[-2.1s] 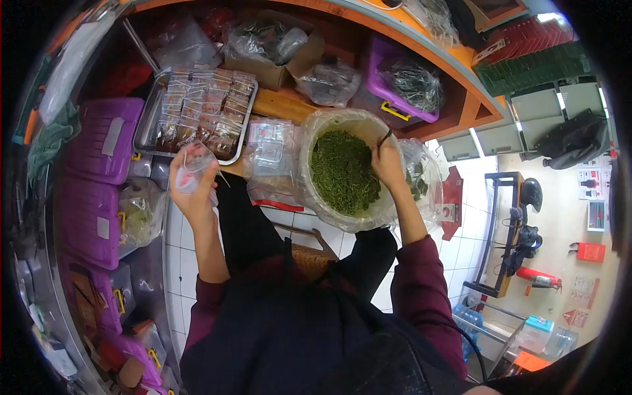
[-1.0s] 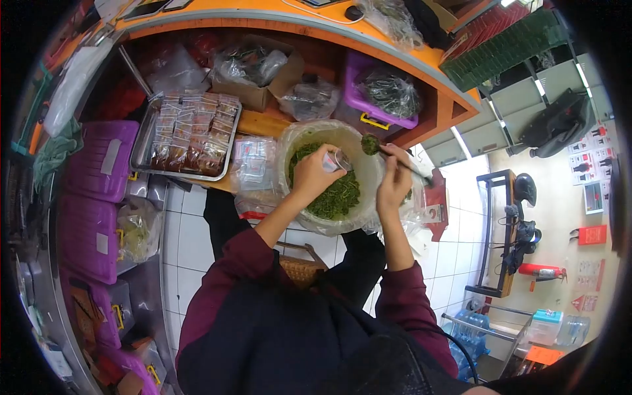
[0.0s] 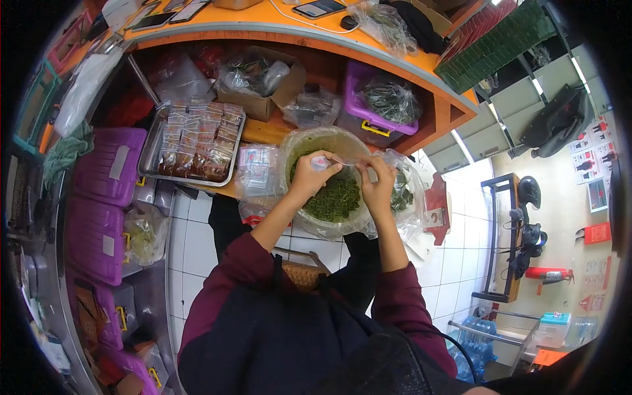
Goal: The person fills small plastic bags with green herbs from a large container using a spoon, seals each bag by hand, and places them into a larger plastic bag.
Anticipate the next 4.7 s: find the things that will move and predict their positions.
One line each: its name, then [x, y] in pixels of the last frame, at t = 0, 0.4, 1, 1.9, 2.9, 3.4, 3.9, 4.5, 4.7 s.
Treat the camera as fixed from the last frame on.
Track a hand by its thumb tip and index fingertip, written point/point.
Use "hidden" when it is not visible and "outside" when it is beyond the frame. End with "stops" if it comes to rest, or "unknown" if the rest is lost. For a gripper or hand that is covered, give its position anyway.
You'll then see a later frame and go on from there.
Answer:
stack of small empty plastic bags: [318, 163] [316, 167] [314, 171] hidden [331, 208] [323, 193] [332, 227] [319, 221] [318, 221]
small clear zip bag: hidden hidden hidden hidden hidden [358, 221] [361, 217] [340, 216] [339, 221]
left hand: [340, 166]/[338, 160] [339, 163]/[337, 165] [335, 167]/[333, 167] [394, 207]/[394, 199] [343, 194]/[341, 190] [343, 187]/[338, 186] [346, 230]/[342, 232] [333, 228]/[328, 225] [336, 221]/[340, 209]
right hand: [360, 168]/[359, 159] [359, 164]/[373, 150] [356, 176]/[356, 174] [398, 227]/[398, 223] [423, 233]/[438, 225] [372, 238]/[373, 238] [352, 237]/[355, 237] [347, 234]/[354, 238] [351, 217]/[355, 223]

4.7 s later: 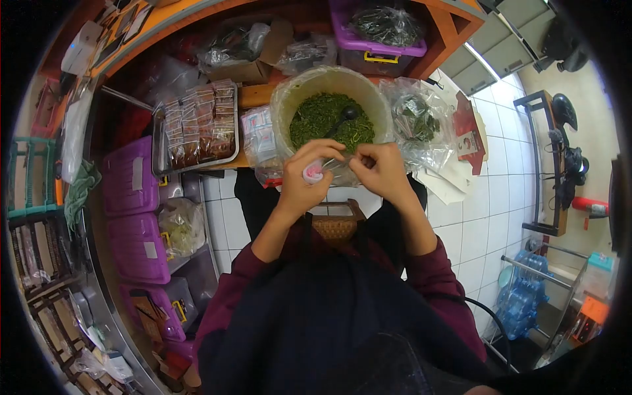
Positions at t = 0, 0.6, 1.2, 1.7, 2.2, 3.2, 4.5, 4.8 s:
black long-handled spoon: [339, 125] [330, 141] [323, 113] [368, 104] [376, 127] hidden hidden hidden
stack of small empty plastic bags: [313, 174] [199, 153] [164, 178] [292, 117] [319, 124] [295, 132] [298, 135] [300, 134]
small clear zip bag: [339, 168] [209, 140] [169, 166] [304, 107] [331, 116] [326, 124] [330, 138] [329, 137]
left hand: [335, 169]/[335, 154] [225, 138]/[203, 130] [176, 157]/[161, 156] [312, 116]/[298, 101] [337, 126]/[321, 114] [315, 117]/[317, 116] [320, 124]/[320, 121] [322, 123]/[321, 120]
right hand: [352, 160]/[360, 165] [339, 130]/[328, 128] [311, 119]/[310, 126] [370, 88]/[361, 96] [366, 117]/[359, 109] [337, 117]/[340, 115] [331, 124]/[334, 120] [331, 124]/[335, 119]

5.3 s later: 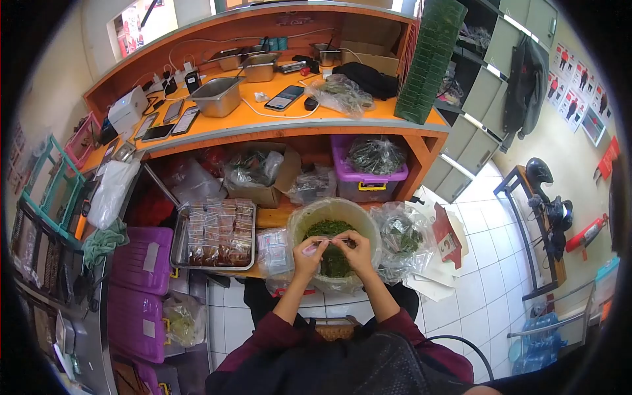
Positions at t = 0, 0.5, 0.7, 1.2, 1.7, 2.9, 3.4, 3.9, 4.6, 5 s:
stack of small empty plastic bags: [310, 250] [312, 252] [315, 253] [336, 268] [336, 278] [330, 287] [329, 286] [326, 280] [241, 266] [242, 260]
small clear zip bag: [332, 251] [340, 254] [454, 218] hidden hidden hidden hidden hidden hidden hidden
small clear zip bag: hidden hidden hidden hidden [346, 270] [357, 264] [353, 278] [344, 273] [254, 259] [252, 253]
left hand: [325, 241]/[326, 240] [323, 240]/[326, 238] [315, 240]/[322, 230] [342, 255]/[342, 252] [347, 269]/[342, 260] [349, 285]/[349, 283] [340, 286]/[334, 289] [345, 281]/[347, 267] [264, 262]/[252, 249] [263, 254]/[251, 245]
right hand: [334, 242]/[336, 239] [355, 243]/[354, 242] [445, 242]/[449, 232] [350, 276]/[358, 269] [360, 272]/[363, 269] [351, 287]/[356, 286] [357, 283]/[360, 286] [356, 267]/[354, 275] [327, 246]/[324, 245] [311, 246]/[310, 246]

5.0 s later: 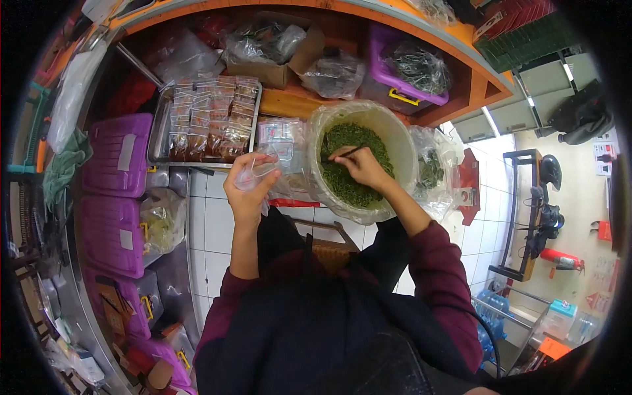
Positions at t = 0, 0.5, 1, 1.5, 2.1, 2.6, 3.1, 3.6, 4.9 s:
black long-handled spoon: [346, 154] [370, 146] [451, 149] [415, 159] hidden hidden hidden [398, 166] hidden
stack of small empty plastic bags: [246, 179] [320, 155] [364, 151] [365, 150] [354, 162] [359, 172] [358, 173] [398, 192] [381, 230]
small clear zip bag: [263, 169] [345, 144] [377, 147] [381, 148] [387, 163] [390, 177] [462, 180] hidden hidden
small clear zip bag: hidden hidden hidden hidden hidden hidden hidden [409, 199] [403, 215]
left hand: [279, 172]/[263, 155] [350, 157]/[339, 132] [374, 156]/[370, 139] [385, 156]/[373, 138] [383, 157]/[382, 155] [386, 168]/[386, 168] [372, 159]/[363, 139] [417, 197]/[411, 192] [392, 230]/[383, 224]
right hand: [337, 160]/[336, 160] [360, 156]/[356, 163] [448, 144]/[446, 134] [414, 166]/[413, 148] [401, 159]/[402, 157] [396, 170]/[397, 168] [464, 189]/[474, 181] [415, 207]/[414, 204] [405, 230]/[409, 237]

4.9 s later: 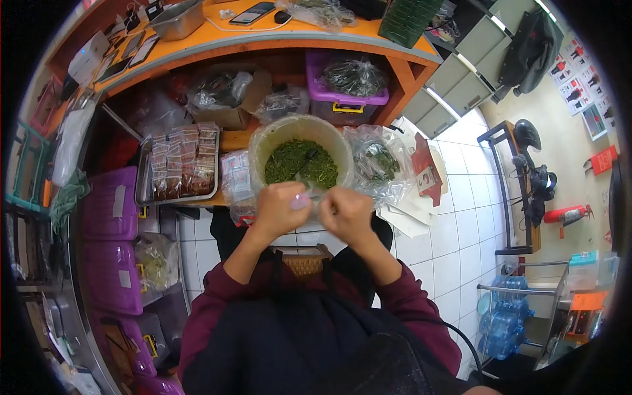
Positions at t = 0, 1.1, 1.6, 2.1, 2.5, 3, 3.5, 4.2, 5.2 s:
black long-handled spoon: hidden [295, 183] [289, 154] [330, 131] [325, 140] hidden hidden [308, 162] [308, 162]
stack of small empty plastic bags: [298, 202] [207, 156] [189, 164] [268, 155] [297, 153] [297, 153] [280, 158] [290, 178] [284, 180]
small clear zip bag: [315, 185] [222, 146] [199, 150] [280, 147] [310, 151] [308, 151] [310, 157] [389, 151] hidden
left hand: [308, 200]/[299, 197] [234, 148]/[218, 134] [210, 148]/[199, 142] [287, 156]/[275, 143] [314, 158]/[298, 146] [314, 156]/[295, 137] [301, 147]/[303, 148] [291, 163]/[294, 155] [279, 157]/[269, 147]
right hand: [322, 199]/[330, 204] [305, 165]/[298, 164] [282, 167]/[284, 168] [323, 131]/[319, 139] [323, 142]/[319, 134] [320, 154]/[314, 142] [322, 147]/[324, 144] [388, 153]/[401, 140] [369, 164]/[371, 163]

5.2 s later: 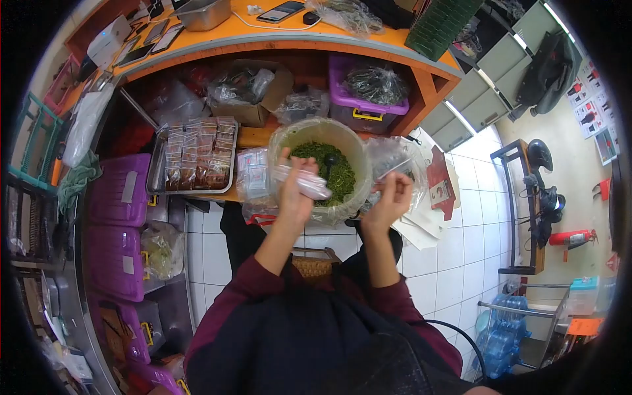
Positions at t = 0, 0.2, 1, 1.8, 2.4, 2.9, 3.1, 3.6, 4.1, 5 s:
black long-handled spoon: [329, 168] [329, 168] [329, 168] [330, 164] [331, 161] [321, 157] [327, 151] [335, 156] [382, 135] hidden
stack of small empty plastic bags: [304, 183] [327, 189] [307, 188] [303, 168] [241, 151] [231, 156] [267, 150] [292, 150] [313, 156] [302, 163]
small clear zip bag: [388, 160] [355, 151] [332, 169] [322, 158] [256, 140] [244, 143] [281, 138] [305, 144] [326, 152] [330, 160]
left hand: [302, 159]/[292, 148] [332, 174]/[323, 165] [323, 184]/[321, 183] [324, 167]/[322, 146] [267, 141]/[254, 129] [255, 143]/[245, 135] [289, 147]/[281, 136] [309, 148]/[302, 138] [327, 162]/[318, 149] [324, 157]/[322, 156]
right hand: [390, 175]/[392, 174] [364, 169]/[370, 166] [326, 191]/[332, 193] [330, 150]/[333, 161] [332, 165]/[325, 163] [307, 166]/[308, 172] [319, 156]/[316, 165] [327, 164]/[326, 174] [372, 131]/[368, 129] [340, 150]/[342, 144]

